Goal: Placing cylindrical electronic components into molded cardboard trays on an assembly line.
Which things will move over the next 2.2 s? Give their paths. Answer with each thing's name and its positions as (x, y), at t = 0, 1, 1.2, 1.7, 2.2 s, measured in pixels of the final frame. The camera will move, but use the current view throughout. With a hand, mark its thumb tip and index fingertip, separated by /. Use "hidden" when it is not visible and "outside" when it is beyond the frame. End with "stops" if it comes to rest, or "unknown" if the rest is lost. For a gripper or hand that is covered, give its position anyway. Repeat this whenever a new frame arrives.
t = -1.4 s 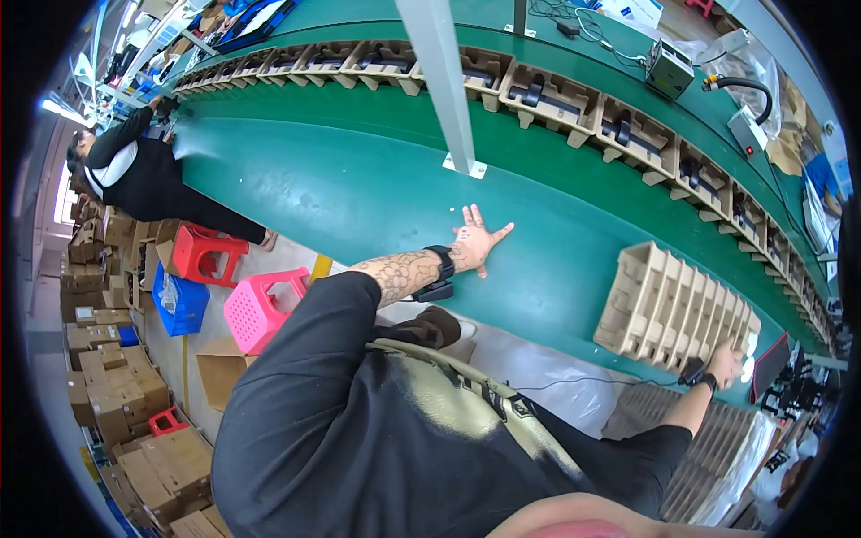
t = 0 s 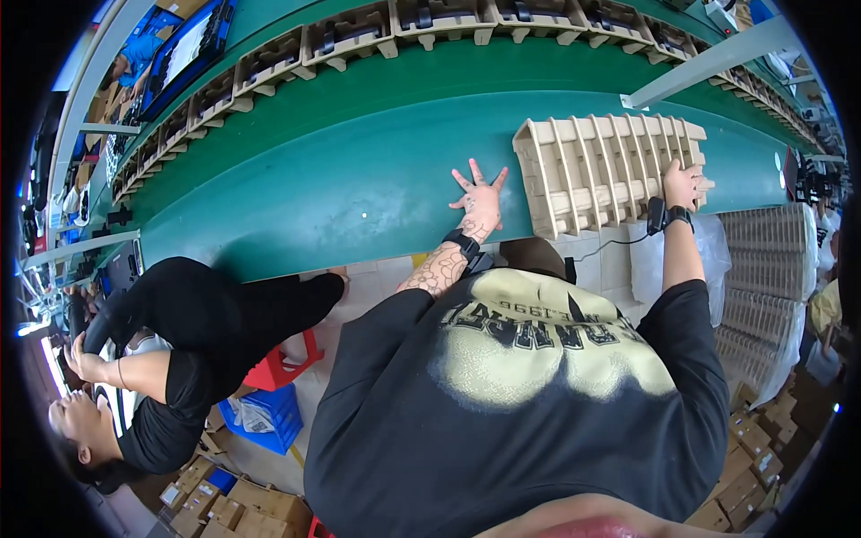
stack of molded cardboard trays: (609, 172) (640, 191) (655, 176) (788, 120) (805, 184)
left hand: (495, 229)/(505, 168) (550, 216)/(549, 213) (624, 263)/(631, 220) unknown
right hand: (675, 160)/(698, 167) (619, 234)/(653, 213) (668, 241)/(696, 217) (810, 239)/(802, 205) (786, 259)/(788, 234)

